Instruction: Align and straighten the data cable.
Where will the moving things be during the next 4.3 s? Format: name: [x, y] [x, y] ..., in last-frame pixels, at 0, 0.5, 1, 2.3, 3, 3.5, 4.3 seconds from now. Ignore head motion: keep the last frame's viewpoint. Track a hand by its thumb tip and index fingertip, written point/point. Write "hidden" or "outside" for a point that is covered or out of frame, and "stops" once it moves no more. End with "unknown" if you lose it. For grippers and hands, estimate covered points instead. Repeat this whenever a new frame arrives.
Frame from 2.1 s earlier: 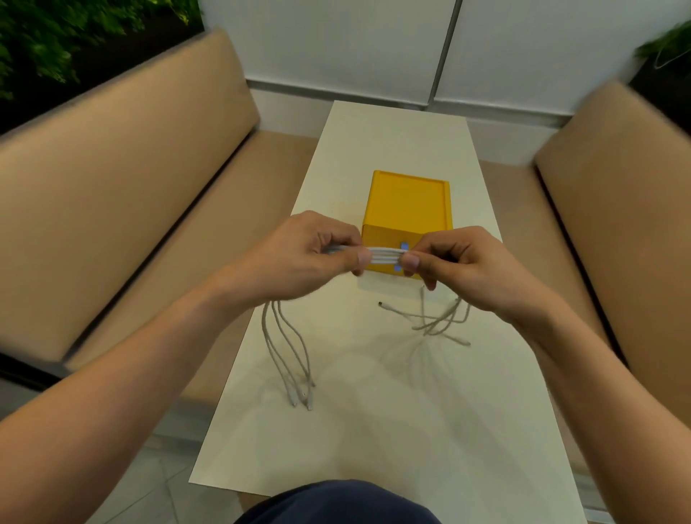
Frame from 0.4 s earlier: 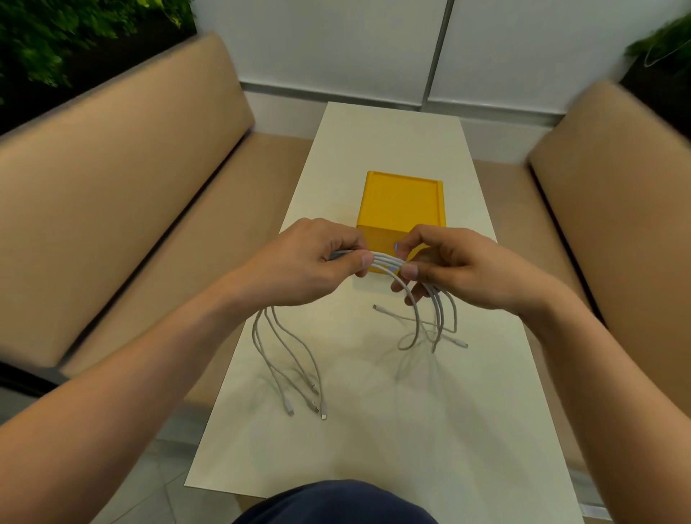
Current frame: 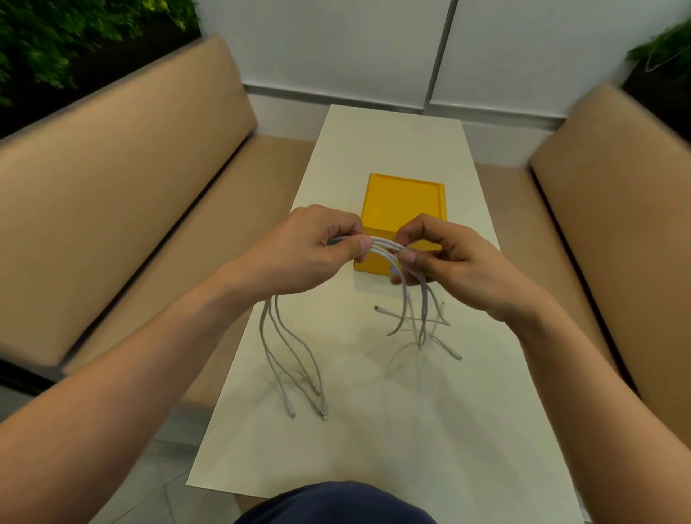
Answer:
bundle of white data cables: [382, 246] [374, 257] [373, 271] [386, 293] [393, 279] [387, 303] [390, 307]
left hand: [364, 239]/[358, 262] [358, 250]/[349, 271] [356, 268]/[344, 289] [382, 294]/[375, 314] [367, 283]/[360, 304] [374, 299]/[365, 317] [377, 299]/[369, 318]
right hand: [403, 250]/[399, 252] [390, 256]/[389, 286] [391, 264]/[408, 288] [391, 282]/[403, 309] [474, 253]/[471, 248] [444, 343]/[421, 306] [402, 307]/[412, 333]

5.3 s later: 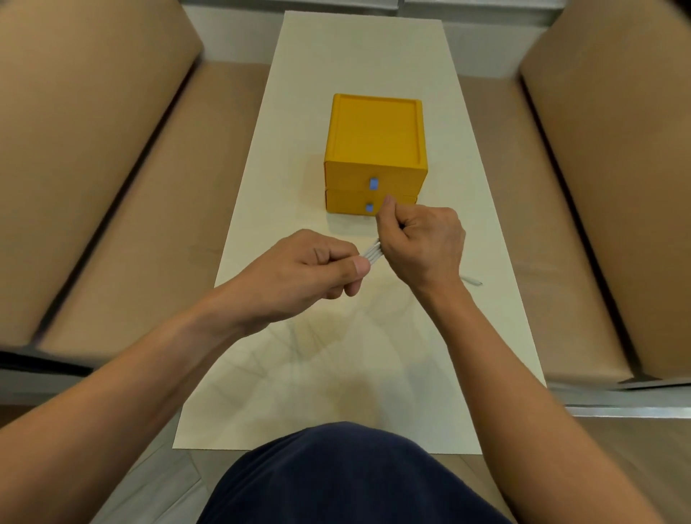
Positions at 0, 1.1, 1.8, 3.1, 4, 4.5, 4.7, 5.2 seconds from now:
bundle of white data cables: [373, 254] [338, 265] [342, 262] [373, 225] [391, 220] [383, 217] [388, 220] [396, 224]
left hand: [366, 260]/[343, 296] [317, 256]/[317, 269] [343, 268]/[346, 276] [349, 219]/[341, 246] [371, 222]/[359, 245] [368, 217]/[346, 250] [370, 218]/[348, 247] [394, 223]/[386, 248]
right hand: [389, 196]/[410, 243] [359, 268]/[362, 286] [350, 262]/[357, 278] [393, 219]/[396, 241] [409, 215]/[418, 235] [408, 210]/[422, 234] [411, 215]/[425, 238] [404, 225]/[408, 246]

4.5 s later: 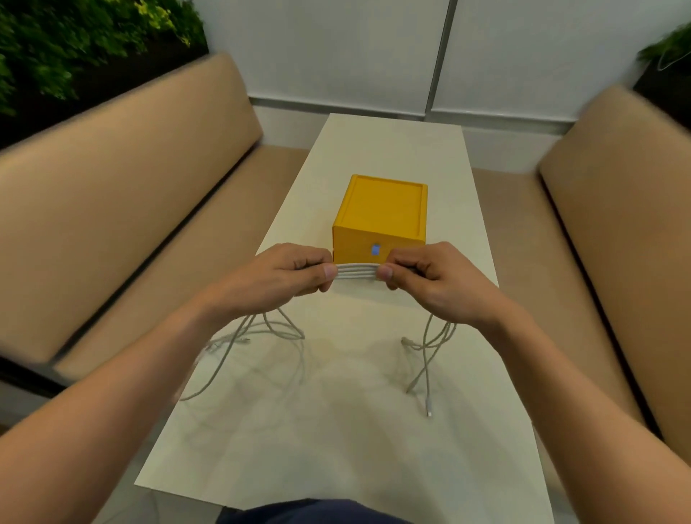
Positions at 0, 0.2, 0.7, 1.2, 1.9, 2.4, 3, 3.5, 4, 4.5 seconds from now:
bundle of white data cables: [357, 270] [363, 273] [369, 278] [374, 285] [370, 281] [361, 291] [367, 284] [372, 281] [362, 285] [360, 283]
left hand: [341, 267]/[320, 295] [346, 270]/[325, 293] [367, 276]/[358, 298] [360, 281]/[350, 300] [352, 275]/[343, 296] [342, 286]/[333, 307] [364, 286]/[359, 307] [361, 277]/[351, 300] [351, 272]/[340, 297] [346, 274]/[335, 298]
right hand: [381, 267]/[394, 290] [383, 271]/[397, 293] [375, 279]/[379, 299] [384, 288]/[388, 298] [390, 279]/[400, 302] [382, 289]/[392, 309] [375, 280]/[385, 301] [381, 285]/[389, 303] [380, 283]/[395, 310] [378, 275]/[374, 304]

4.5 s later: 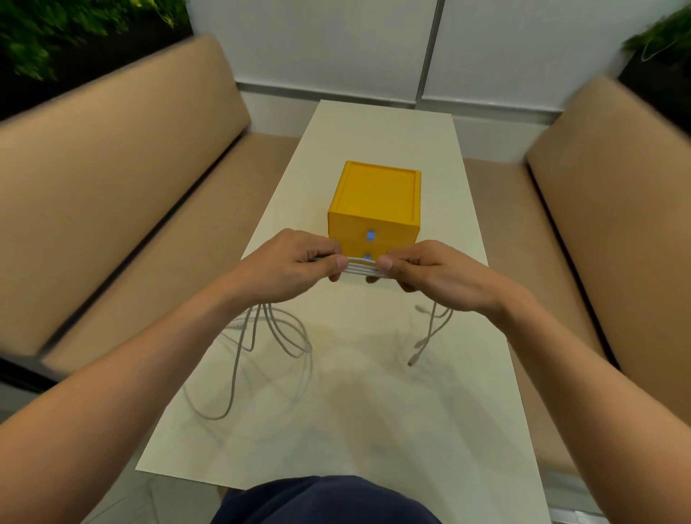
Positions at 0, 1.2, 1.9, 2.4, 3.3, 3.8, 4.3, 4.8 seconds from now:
bundle of white data cables: [362, 266] [375, 258] [369, 263] [366, 267] [374, 274] [384, 262] [382, 259] [372, 280]
left hand: [347, 257]/[336, 280] [356, 252]/[347, 273] [349, 256]/[338, 280] [344, 254]/[332, 276] [353, 274]/[340, 302] [370, 254]/[366, 278] [369, 257]/[358, 281] [357, 274]/[346, 300]
right hand: [380, 257]/[375, 286] [398, 258]/[402, 279] [393, 261]/[401, 283] [395, 266]/[405, 288] [409, 263]/[415, 287] [398, 259]/[400, 278] [396, 258]/[404, 279] [393, 269]/[405, 289]

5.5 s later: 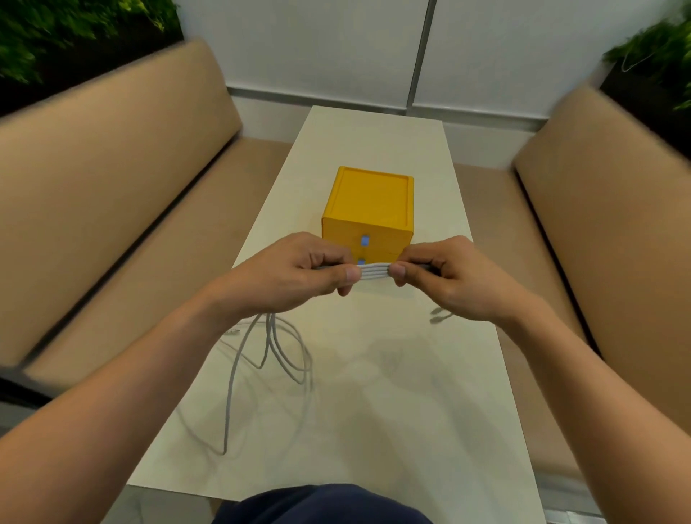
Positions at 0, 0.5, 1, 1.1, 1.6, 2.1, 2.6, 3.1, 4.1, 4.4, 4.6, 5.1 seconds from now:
bundle of white data cables: [374, 271] [372, 273] [369, 278] [369, 276] [372, 274] [362, 280] [376, 267] [366, 274] [379, 272] [380, 268] stops
left hand: [361, 271]/[345, 296] [345, 271]/[327, 296] [353, 274]/[340, 298] [357, 272]/[344, 294] [363, 272]/[346, 295] [350, 276]/[343, 301] [361, 259]/[352, 283] [352, 266]/[341, 289] [372, 273]/[367, 279] [376, 260]/[376, 280] [369, 257]/[368, 279] [364, 260]/[363, 278]
right hand: [394, 265]/[400, 286] [414, 277]/[409, 293] [400, 269]/[389, 298] [386, 271]/[375, 297] [383, 269]/[390, 292] [375, 273]/[388, 297] [393, 273]/[387, 295] [387, 273]/[401, 297] [389, 266]/[403, 292] [388, 266]/[387, 288] [406, 275]/[400, 292] [406, 268]/[419, 288]

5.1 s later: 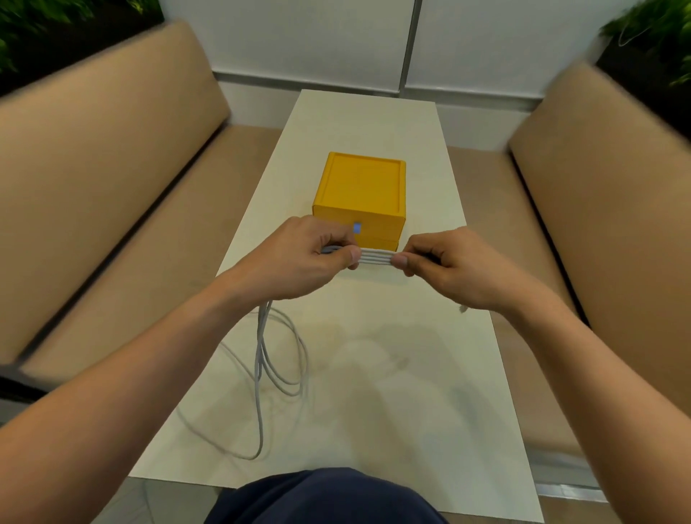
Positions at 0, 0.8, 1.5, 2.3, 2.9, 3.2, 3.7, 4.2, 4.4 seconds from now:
bundle of white data cables: [374, 256] [361, 253] [378, 250] [378, 245] [370, 243] [363, 243] [367, 249] [382, 251] [380, 248]
left hand: [353, 249]/[353, 267] [346, 249]/[344, 263] [372, 246]/[371, 270] [358, 242]/[352, 265] [352, 247]/[345, 269] [336, 242]/[328, 264] [344, 251]/[343, 273] [375, 247]/[367, 275] [373, 247]/[369, 275]
right hand: [396, 256]/[410, 276] [383, 255]/[392, 274] [387, 247]/[396, 267] [405, 252]/[406, 258] [396, 233]/[400, 245] [399, 242]/[408, 262] [405, 240]/[411, 262] [398, 251]/[410, 267] [389, 249]/[421, 258]

